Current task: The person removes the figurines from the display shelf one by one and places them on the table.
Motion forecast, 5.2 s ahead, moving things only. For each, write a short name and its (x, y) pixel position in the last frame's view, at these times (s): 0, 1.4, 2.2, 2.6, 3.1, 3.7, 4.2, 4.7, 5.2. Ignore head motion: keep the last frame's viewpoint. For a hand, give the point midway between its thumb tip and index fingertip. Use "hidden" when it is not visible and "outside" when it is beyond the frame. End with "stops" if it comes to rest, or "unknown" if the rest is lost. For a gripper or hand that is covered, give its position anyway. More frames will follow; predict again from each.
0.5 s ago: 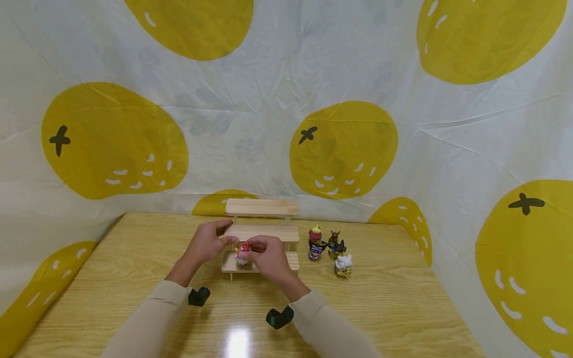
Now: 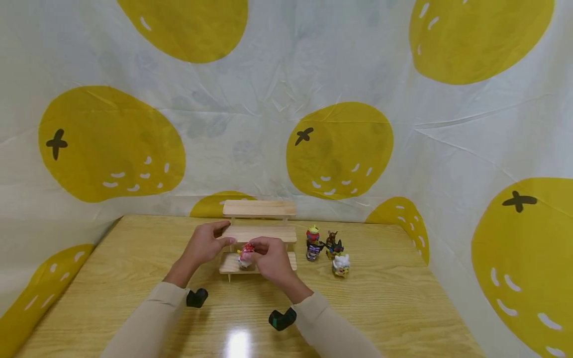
pink and white figurine: (246, 256) (276, 257) (287, 258) (291, 258) (297, 257) (304, 255) (309, 256) (312, 255) (313, 256)
right hand: (248, 252) (279, 254) (291, 253) (295, 253) (301, 252) (308, 252) (312, 253) (317, 252) (318, 252)

